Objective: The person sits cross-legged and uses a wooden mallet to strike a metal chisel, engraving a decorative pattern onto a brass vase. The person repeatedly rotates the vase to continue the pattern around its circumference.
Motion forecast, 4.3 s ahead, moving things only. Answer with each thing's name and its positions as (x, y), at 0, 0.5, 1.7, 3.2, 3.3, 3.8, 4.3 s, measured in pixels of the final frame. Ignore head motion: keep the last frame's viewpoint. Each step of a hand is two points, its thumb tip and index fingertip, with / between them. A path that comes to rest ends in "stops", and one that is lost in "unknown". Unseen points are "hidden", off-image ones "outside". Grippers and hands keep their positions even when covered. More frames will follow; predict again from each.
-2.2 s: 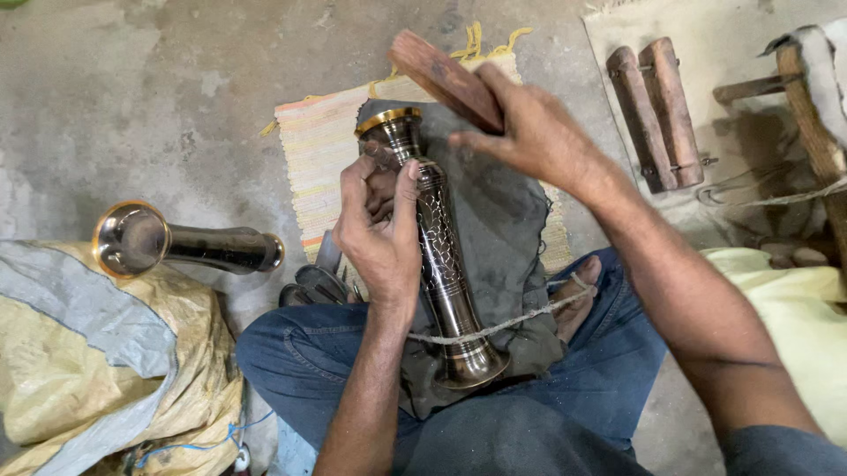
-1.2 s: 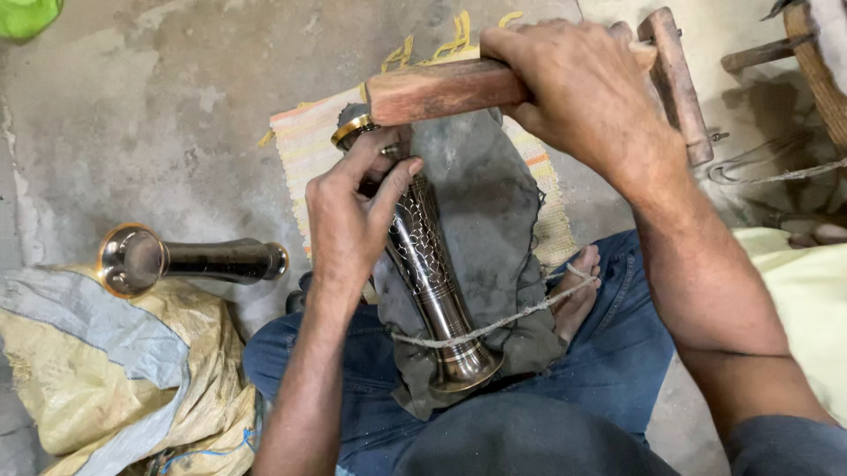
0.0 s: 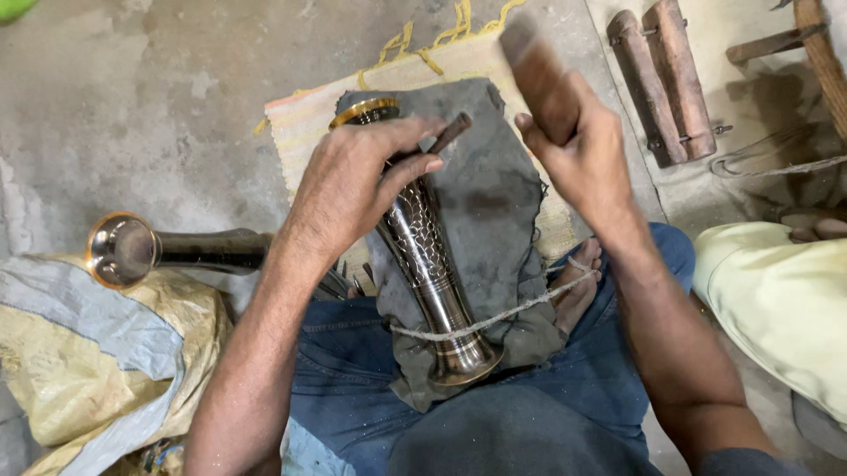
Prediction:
wooden mallet: (548, 95) (495, 76) (452, 66) (411, 50) (397, 70) (379, 109) (463, 76)
metal chisel: (443, 140) (388, 147) (362, 159) (347, 158) (348, 162) (340, 181) (396, 149)
left hand: (434, 173)/(434, 135) (400, 160)/(375, 129) (381, 166)/(357, 149) (369, 167)/(343, 146) (366, 171)/(338, 152) (358, 184)/(343, 166) (408, 166)/(392, 128)
right hand: (522, 127)/(548, 107) (503, 96)/(500, 57) (455, 55)/(448, 36) (409, 69)/(395, 24) (403, 56)/(403, 45) (370, 141)/(383, 99) (462, 103)/(464, 54)

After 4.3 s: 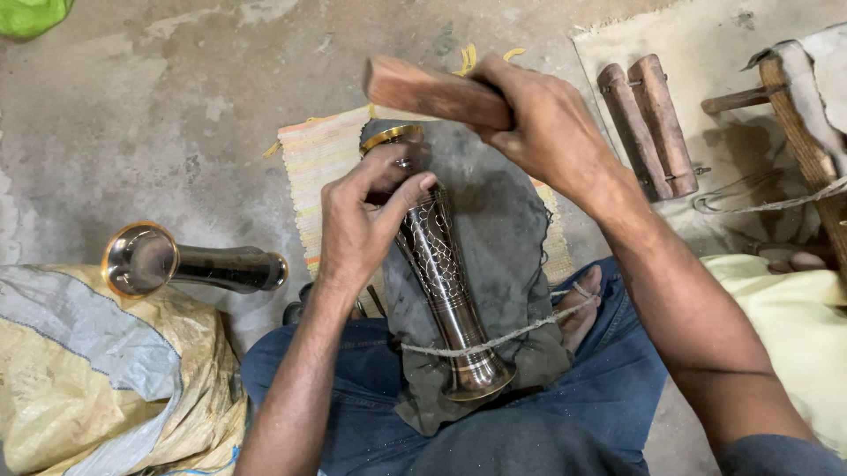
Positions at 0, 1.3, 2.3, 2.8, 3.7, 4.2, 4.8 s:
wooden mallet: (479, 104) (411, 93) (508, 99) (514, 148) (579, 189) (550, 168) (547, 167)
metal chisel: (416, 167) (373, 188) (422, 155) (446, 176) (465, 197) (435, 163) (454, 186)
left hand: (426, 183)/(412, 148) (389, 191)/(361, 181) (430, 182)/(417, 143) (448, 197)/(451, 158) (452, 219)/(468, 186) (433, 191)/(436, 149) (446, 206)/(463, 175)
right hand: (477, 128)/(481, 85) (416, 91)/(407, 65) (504, 119)/(511, 77) (524, 150)/(539, 135) (540, 176)/(560, 173) (539, 183)/(551, 145) (550, 175)/(558, 154)

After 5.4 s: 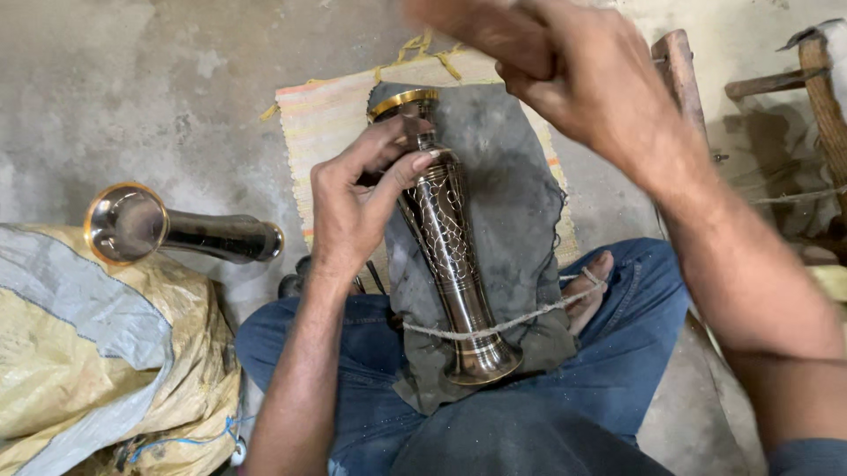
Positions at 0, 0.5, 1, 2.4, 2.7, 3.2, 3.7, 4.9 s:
wooden mallet: (519, 40) (446, 53) (397, 50) (568, 74) (551, 99) (466, 40) (524, 75) (531, 77)
metal chisel: (412, 143) (390, 156) (377, 166) (453, 141) (444, 148) (392, 144) (427, 149) (421, 154)
left hand: (422, 163)/(409, 123) (406, 162)/(385, 133) (397, 174)/(373, 154) (456, 171)/(455, 127) (447, 167)/(434, 132) (412, 163)/(387, 135) (437, 168)/(418, 132) (434, 176)/(419, 138)
right hand: (522, 86)/(528, 46) (457, 40)/(450, 25) (430, 17)/(448, 28) (544, 105)/(570, 77) (549, 105)/(567, 78) (486, 65)/(478, 35) (520, 90)/(520, 43) (522, 88)/(540, 55)

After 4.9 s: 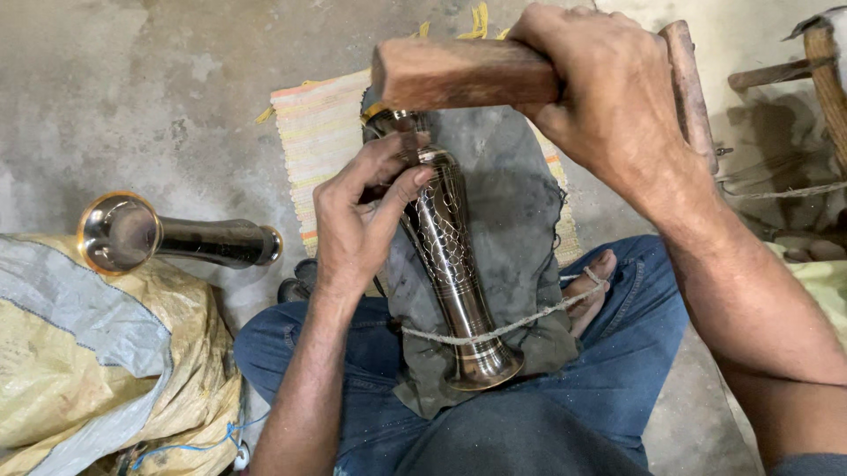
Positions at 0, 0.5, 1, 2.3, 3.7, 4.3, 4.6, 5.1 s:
wooden mallet: (519, 73) (524, 95) (460, 56) (495, 89) (477, 101) (472, 97) (482, 95) (534, 130)
metal chisel: (410, 155) (428, 159) (379, 160) (389, 170) (403, 185) (403, 190) (411, 187) (457, 174)
left hand: (425, 176)/(409, 138) (433, 179)/(419, 139) (401, 175)/(371, 150) (406, 186)/(384, 156) (420, 196)/(394, 173) (422, 200)/(393, 181) (429, 200)/(400, 170) (461, 203)/(447, 160)
right hand: (511, 84)/(527, 50) (528, 100)/(540, 67) (467, 56)/(472, 39) (508, 116)/(506, 78) (470, 91)/(451, 64) (468, 102)/(459, 73) (487, 108)/(474, 67) (545, 139)/(553, 111)

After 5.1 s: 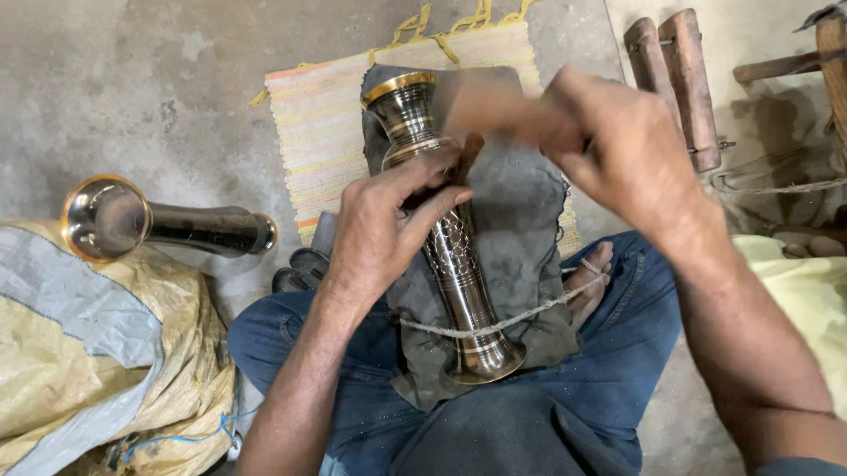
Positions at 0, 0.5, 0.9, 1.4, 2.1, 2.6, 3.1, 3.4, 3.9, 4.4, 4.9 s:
wooden mallet: (543, 122) (553, 134) (544, 113) (544, 105) (537, 95) (450, 91) (428, 123) (428, 133) (475, 137) (552, 189) (589, 238)
metal chisel: (463, 167) (454, 167) (422, 162) (436, 164) (445, 173) (395, 195) (349, 231) (327, 255) (418, 250) (478, 225) (508, 256)
left hand: (467, 198)/(453, 153) (458, 198)/(444, 155) (438, 191)/(419, 149) (445, 198)/(426, 153) (448, 206)/(434, 167) (415, 206)/(390, 183) (366, 225)/(348, 228) (341, 253)/(324, 247) (440, 256)/(421, 235) (481, 255)/(474, 220) (494, 282)/(503, 247)
right hand: (554, 132)/(564, 103) (555, 154)/(574, 133) (534, 120)/(547, 98) (541, 124)/(561, 85) (540, 145)/(547, 102) (456, 84)/(442, 60) (415, 143)/(395, 65) (411, 203)/(425, 79) (444, 178)/(459, 89) (559, 214)/(554, 162) (591, 225)/(604, 210)

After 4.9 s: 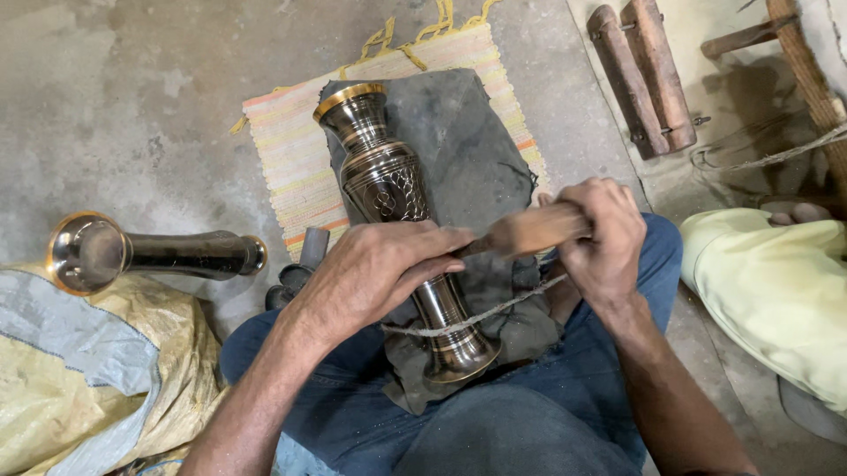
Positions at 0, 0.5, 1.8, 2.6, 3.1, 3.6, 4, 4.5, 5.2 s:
wooden mallet: (553, 225) (567, 166) (506, 176) (456, 135) (499, 138) (525, 192) (534, 177) (535, 204) (578, 192)
metal chisel: (466, 250) (435, 232) (418, 238) (380, 252) (416, 221) (446, 234) (430, 222) (459, 239) (468, 240)
left hand: (452, 277)/(462, 241) (434, 260)/(430, 221) (423, 259)/(408, 234) (400, 252)/(377, 246) (427, 242)/(407, 207) (448, 257)/(443, 217) (433, 249)/(420, 213) (450, 265)/(454, 227) (460, 265)/(468, 233)
right hand: (555, 211)/(564, 195) (525, 184)/(559, 170) (515, 183)/(513, 159) (442, 136)/(420, 118) (529, 166)/(510, 128) (539, 193)/(538, 164) (530, 191)/(538, 154) (530, 201)/(544, 183) (527, 206)/(539, 192)

